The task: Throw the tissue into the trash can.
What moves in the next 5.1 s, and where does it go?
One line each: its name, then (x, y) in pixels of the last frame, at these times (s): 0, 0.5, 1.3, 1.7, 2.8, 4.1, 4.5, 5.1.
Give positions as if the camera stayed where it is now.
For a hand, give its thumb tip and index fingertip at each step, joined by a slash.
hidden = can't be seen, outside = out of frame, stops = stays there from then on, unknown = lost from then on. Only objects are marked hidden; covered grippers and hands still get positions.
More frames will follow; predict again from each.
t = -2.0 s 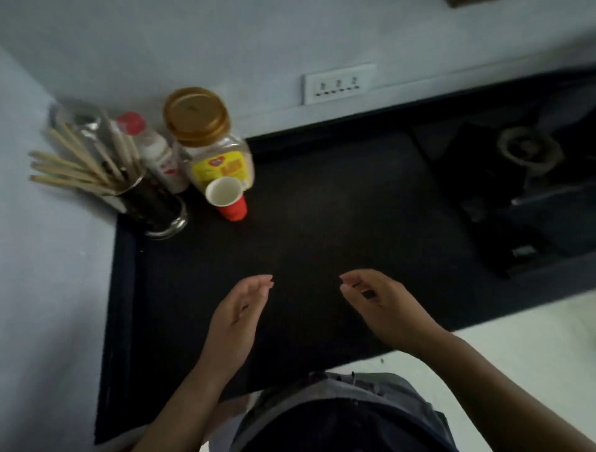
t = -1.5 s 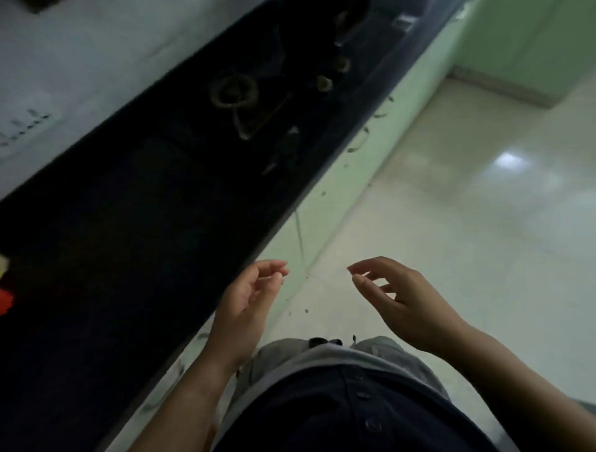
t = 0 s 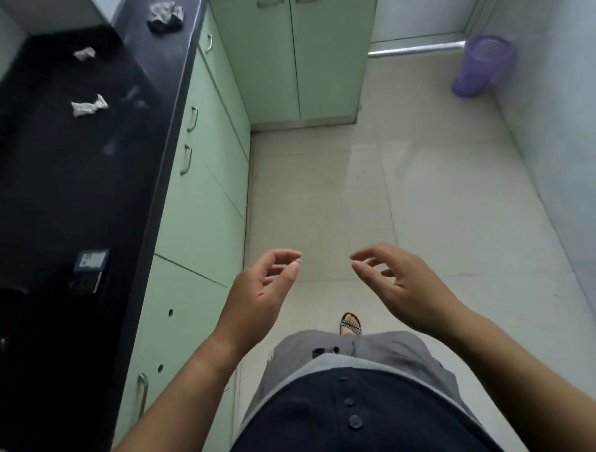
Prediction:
long crumpled white tissue: (88, 107) (88, 107) (88, 107) (86, 107) hidden (220, 57) (319, 49) (483, 39)
small crumpled white tissue: (84, 54) (84, 54) (84, 54) (84, 54) (82, 64) (206, 49) (308, 34) (483, 16)
left hand: (295, 266)/(305, 259) (233, 136)/(239, 133) (75, 94)/(79, 100) (66, 115)/(54, 120) (80, 87)/(64, 88) (159, 43)/(167, 48) (270, 32)/(275, 35) outside
right hand: (355, 262)/(348, 262) (270, 120)/(271, 132) (81, 51)/(87, 60) (70, 99)/(61, 96) (81, 59)/(79, 63) (201, 43)/(206, 48) (307, 27)/(306, 31) (487, 11)/(484, 14)

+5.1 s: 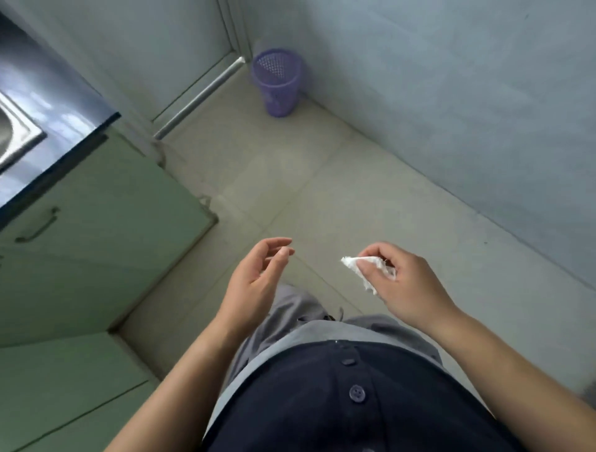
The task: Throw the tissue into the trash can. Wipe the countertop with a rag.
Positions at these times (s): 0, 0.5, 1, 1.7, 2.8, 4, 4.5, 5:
long crumpled white tissue: (371, 271) (301, 55) outside outside (271, 64) outside hidden hidden
small crumpled white tissue: (357, 265) (293, 62) outside outside (268, 65) outside hidden hidden
left hand: (287, 250)/(297, 244) (239, 57)/(247, 62) outside outside (251, 64)/(250, 64) outside outside outside
right hand: (359, 260)/(358, 267) (295, 56)/(295, 63) outside outside (269, 63)/(270, 65) outside outside outside

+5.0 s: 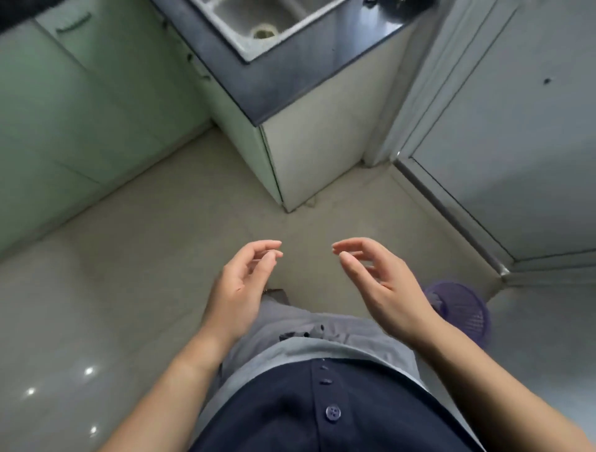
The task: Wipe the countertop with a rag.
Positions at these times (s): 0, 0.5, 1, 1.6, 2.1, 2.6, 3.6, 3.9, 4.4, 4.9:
left hand: (273, 256)/(285, 247) (20, 159)/(46, 157) outside outside outside outside outside outside outside outside
right hand: (340, 254)/(330, 252) (93, 129)/(96, 137) outside/(3, 1) outside outside outside outside outside outside outside

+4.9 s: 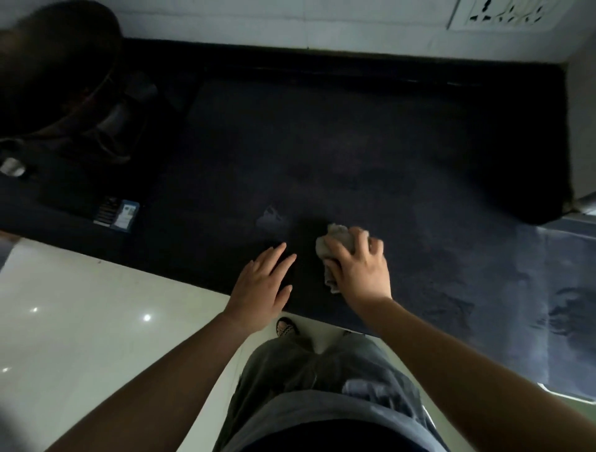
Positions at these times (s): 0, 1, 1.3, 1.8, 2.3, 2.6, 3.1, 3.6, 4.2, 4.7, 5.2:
grey cloth rag: (336, 252) (315, 217) (257, 219) (265, 196) (279, 192) (239, 195) (275, 223) (261, 254) (299, 270) (431, 265) (422, 252)
left hand: (290, 285)/(292, 255) (217, 219)/(226, 199) (217, 218)/(226, 199) (218, 219)/(226, 199) (213, 215)/(224, 191) (202, 209)/(209, 188) (194, 252)/(205, 228) (193, 252)/(204, 228) (233, 260)/(243, 236) (347, 295)/(351, 267) (352, 290)/(352, 260)
right hand: (329, 261)/(332, 239) (305, 212)/(322, 199) (247, 220)/(259, 204) (255, 194)/(268, 182) (271, 188)/(286, 173) (232, 195)/(244, 180) (267, 220)/(283, 209) (252, 253)/(266, 239) (291, 268)/(303, 255) (427, 259)/(442, 246) (418, 249)/(427, 233)

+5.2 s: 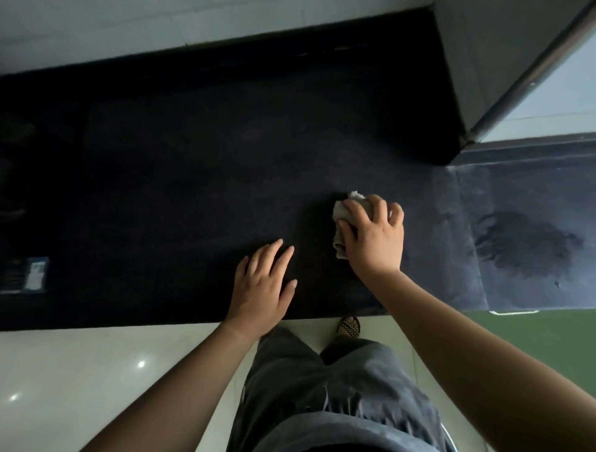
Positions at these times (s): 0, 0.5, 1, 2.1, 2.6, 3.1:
grey cloth rag: (350, 222) (311, 186) (267, 184) (417, 241) (420, 270) (452, 265)
left hand: (293, 280)/(288, 249) (232, 183)/(226, 161) (216, 176)/(215, 152) (329, 270)/(333, 239) (328, 273)/(332, 241) (336, 267)/(336, 235)
right hand: (344, 220)/(350, 202) (306, 183)/(313, 167) (261, 183)/(269, 169) (414, 238)/(425, 222) (413, 267)/(424, 251) (447, 255)/(455, 238)

